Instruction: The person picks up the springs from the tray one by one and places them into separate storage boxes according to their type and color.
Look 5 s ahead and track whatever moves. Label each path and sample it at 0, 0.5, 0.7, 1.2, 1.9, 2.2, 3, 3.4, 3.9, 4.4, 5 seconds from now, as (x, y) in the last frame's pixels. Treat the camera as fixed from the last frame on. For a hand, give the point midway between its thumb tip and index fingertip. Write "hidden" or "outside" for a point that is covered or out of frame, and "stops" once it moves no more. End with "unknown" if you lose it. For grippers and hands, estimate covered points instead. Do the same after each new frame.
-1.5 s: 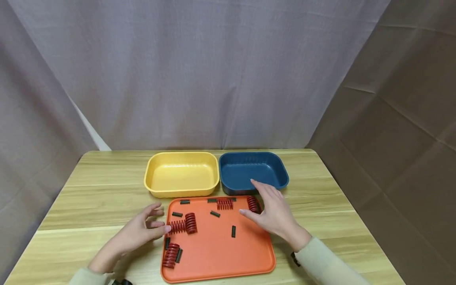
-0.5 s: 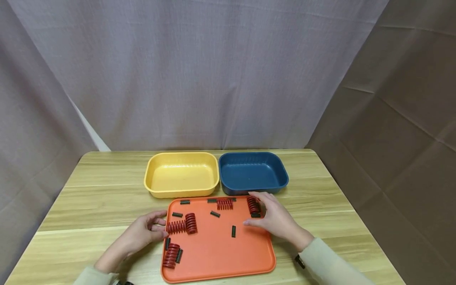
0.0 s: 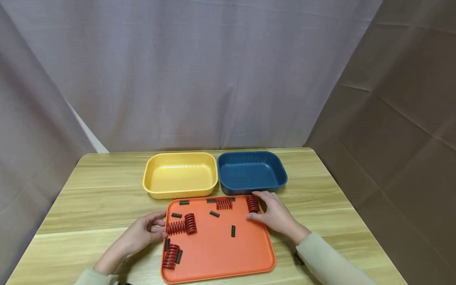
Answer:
large red spring: (252, 204) (252, 204) (252, 203) (251, 205) (257, 178) (257, 173) (254, 174) (253, 174) (250, 177) (256, 183) (256, 183)
right hand: (256, 203) (256, 202) (256, 202) (256, 203) (263, 179) (263, 173) (261, 175) (260, 175) (261, 173) (260, 176) (262, 198)

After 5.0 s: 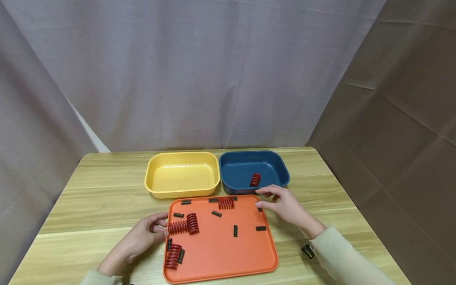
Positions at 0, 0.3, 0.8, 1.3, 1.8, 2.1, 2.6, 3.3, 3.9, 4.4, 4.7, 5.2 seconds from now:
small dark spring: (261, 228) (261, 228) (261, 228) (261, 228) (260, 227) (259, 225) (257, 219) (240, 202) (227, 182) (210, 172) (205, 171) (200, 171)
right hand: (264, 198) (264, 203) (263, 217) (264, 224) (266, 226) (265, 226) (263, 220) (248, 203) (234, 181) (219, 174) (213, 172) (208, 172)

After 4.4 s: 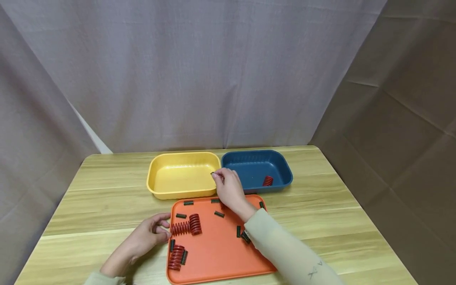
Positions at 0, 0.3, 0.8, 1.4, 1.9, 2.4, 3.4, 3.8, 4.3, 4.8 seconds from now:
small dark spring: (212, 173) (207, 171) (202, 171) (189, 190) stops
right hand: (221, 174) (215, 172) (210, 172) (217, 172) (230, 183) (252, 193) (266, 205) (266, 205) (265, 206) (260, 202)

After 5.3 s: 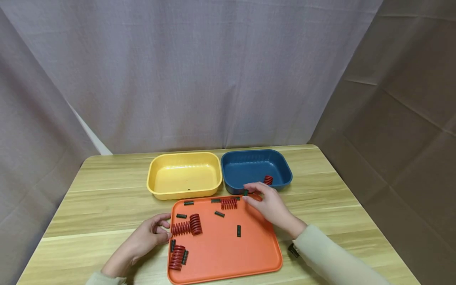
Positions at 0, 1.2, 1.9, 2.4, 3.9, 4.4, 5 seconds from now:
small dark spring: (245, 192) (215, 181) (207, 176) (205, 176) hidden hidden hidden
right hand: (251, 192) (220, 179) (212, 175) (210, 175) (209, 203) (204, 220) (203, 223)

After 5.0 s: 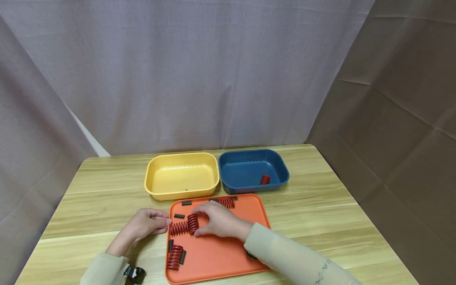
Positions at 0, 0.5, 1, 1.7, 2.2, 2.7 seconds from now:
large red spring: (193, 224) (203, 218) (228, 198) (260, 172) (259, 173) (255, 173)
right hand: (201, 223) (210, 217) (235, 199) (268, 172) (267, 173) (263, 173)

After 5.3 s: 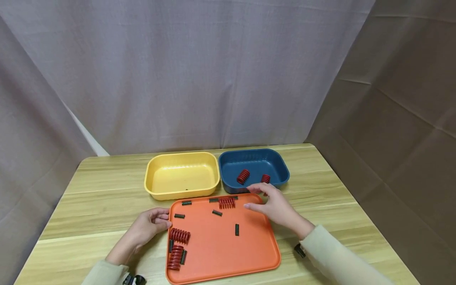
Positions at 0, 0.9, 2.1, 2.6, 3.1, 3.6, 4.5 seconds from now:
small dark spring: (237, 230) (237, 230) (238, 228) (237, 226) (236, 217) (231, 199) (212, 179)
right hand: (254, 196) (244, 218) (242, 229) (242, 227) (241, 217) (235, 199) (218, 177)

